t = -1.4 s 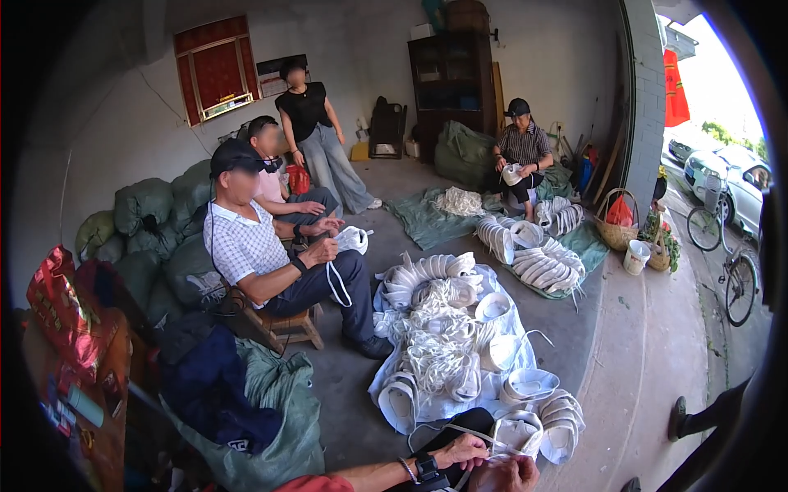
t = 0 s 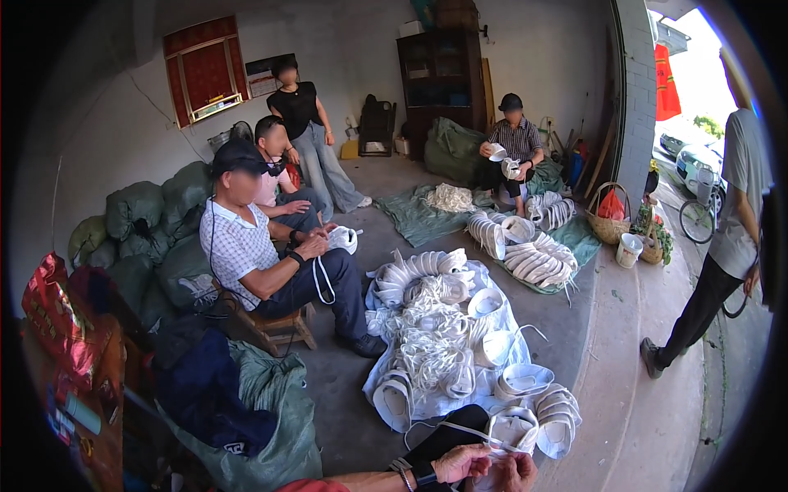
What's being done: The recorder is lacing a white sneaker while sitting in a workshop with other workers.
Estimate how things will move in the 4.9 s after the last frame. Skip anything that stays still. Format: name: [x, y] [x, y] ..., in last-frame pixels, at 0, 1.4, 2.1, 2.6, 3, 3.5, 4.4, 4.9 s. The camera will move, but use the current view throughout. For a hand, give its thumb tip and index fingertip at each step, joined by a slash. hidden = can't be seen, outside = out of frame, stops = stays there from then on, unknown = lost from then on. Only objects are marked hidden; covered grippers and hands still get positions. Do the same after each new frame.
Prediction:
white shoelace: [483, 437] [485, 439] [486, 439] [486, 438] [487, 439] [493, 443] stops
left hand: [486, 450]/[497, 450] [480, 442]/[482, 453] [484, 444]/[483, 451] [485, 448]/[480, 458] [479, 443]/[482, 450] [481, 446]/[483, 455] [489, 448]/[490, 445] [492, 454]/[499, 445]
right hand: [512, 457]/[507, 461] [517, 453]/[518, 444] [512, 450]/[513, 448] [512, 450]/[513, 447] [514, 450]/[515, 449] [526, 451]/[529, 452] [508, 460]/[510, 451] [510, 456]/[511, 453]

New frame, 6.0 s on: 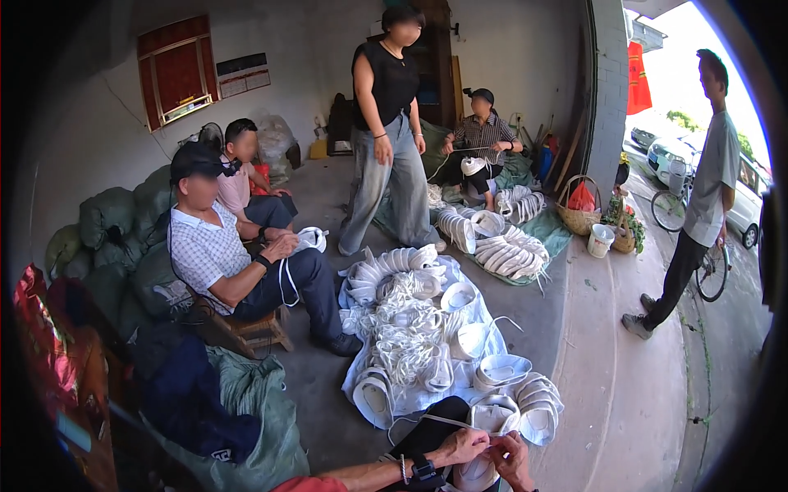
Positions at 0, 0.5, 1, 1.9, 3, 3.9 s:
left hand: [487, 445]/[485, 443] [474, 434]/[473, 427] [479, 431]/[470, 430] [461, 427]/[453, 425] [440, 409]/[451, 413] [410, 402]/[421, 405]
right hand: [491, 450]/[493, 446] [492, 448]/[495, 443] [496, 449]/[499, 443] [496, 443]/[501, 442] [513, 438]/[510, 433] [636, 459]/[638, 453]

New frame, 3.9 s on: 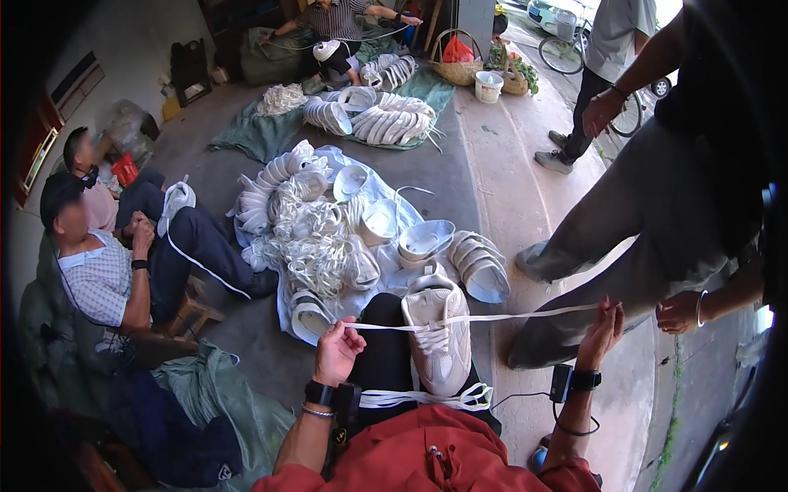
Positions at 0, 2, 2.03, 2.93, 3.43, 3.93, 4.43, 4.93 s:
white sneaker: [438, 336] [441, 332] [442, 333] [431, 317] [428, 316] [431, 314] [446, 333] [442, 334]
left hand: [338, 321]/[352, 319] [429, 328]/[426, 321] [430, 328]/[426, 321] [430, 325]/[420, 313] [427, 321]/[420, 310] [430, 318]/[420, 307] [436, 318]/[429, 309] [431, 321]/[421, 312]
right hand: [614, 306]/[614, 299] [445, 328]/[444, 320] [444, 330]/[443, 320] [432, 321]/[436, 316] [434, 322]/[438, 316] [434, 323]/[441, 319] [444, 320]/[451, 317] [446, 320]/[457, 317]

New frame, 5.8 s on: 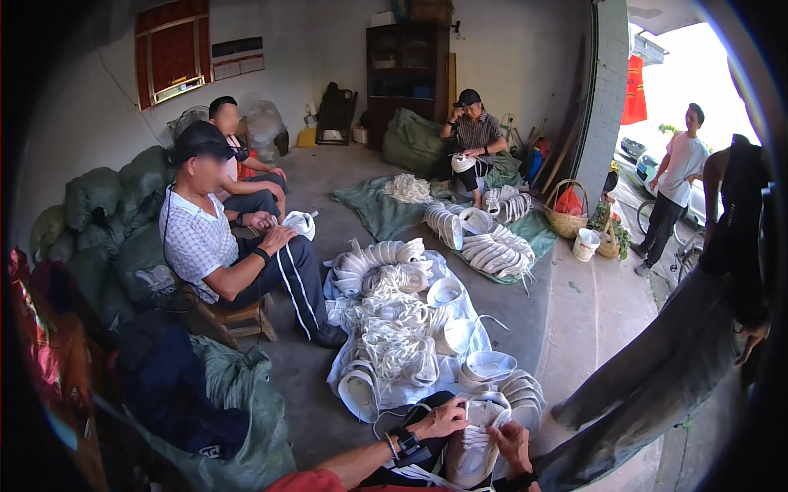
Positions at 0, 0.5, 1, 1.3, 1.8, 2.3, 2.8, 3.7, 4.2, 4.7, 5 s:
left hand: [466, 424]/[459, 421] [463, 423]/[455, 423] [462, 422]/[455, 423] [462, 422]/[454, 424] [459, 421]/[453, 423] [456, 422]/[451, 423] [449, 427]/[443, 424] [430, 407]/[438, 414] [401, 408]/[409, 413] [440, 420]/[441, 414] [442, 430]/[436, 438]
right hand: [489, 432]/[498, 436] [492, 435]/[498, 440] [494, 435]/[497, 442] [493, 434]/[497, 442] [489, 434]/[493, 441] [486, 434]/[487, 441] [490, 433]/[488, 436] [611, 413]/[612, 402] [635, 445]/[644, 442] [501, 430]/[498, 431] [491, 431]/[490, 433]

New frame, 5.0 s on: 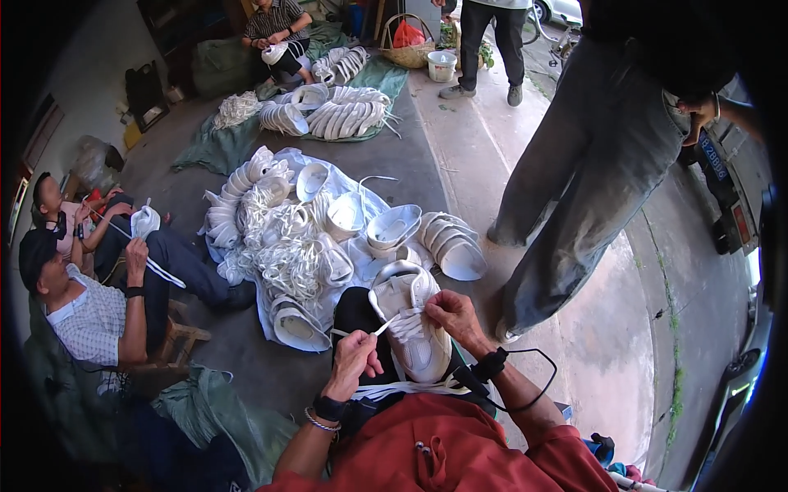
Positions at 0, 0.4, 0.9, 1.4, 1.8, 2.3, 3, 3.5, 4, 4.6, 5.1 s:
white shoelace: [400, 320] [401, 318] [398, 319] [395, 319] [394, 319] [384, 321] [369, 341] [399, 327] [400, 321] [409, 320] [406, 323]
left hand: [375, 334]/[375, 345] [328, 340]/[336, 340] [327, 333]/[336, 339] [321, 322]/[337, 321] [312, 329]/[326, 328] [257, 341]/[265, 336] [252, 361]/[254, 356] [391, 322]/[396, 335] [391, 317]/[391, 323] [399, 315]/[398, 319] [392, 316]/[386, 307]
right hand: [429, 306]/[430, 308] [426, 305]/[427, 300] [420, 296]/[420, 287] [426, 312]/[423, 303] [430, 314]/[435, 308] [409, 301]/[407, 296] [404, 311]/[401, 306] stops

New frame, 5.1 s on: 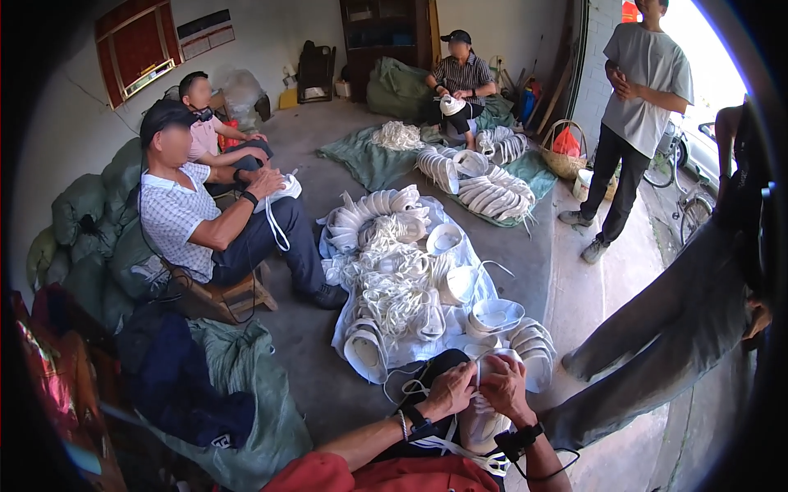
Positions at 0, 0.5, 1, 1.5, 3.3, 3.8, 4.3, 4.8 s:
white shoelace: [479, 396] [494, 380] [495, 391] stops
left hand: [471, 385]/[472, 376] [464, 381]/[479, 368] [507, 409]/[502, 411] [497, 397]/[494, 399] [378, 346]/[381, 350] [446, 383]/[448, 383] [449, 373]/[444, 380] [463, 408]/[464, 397]
right hand: [482, 391]/[483, 382] [546, 365]/[550, 363] [513, 397]/[512, 381] [509, 392]/[507, 384] [557, 358]/[545, 361] [604, 358]/[591, 357] [552, 373]/[540, 375] [522, 388]/[516, 400]

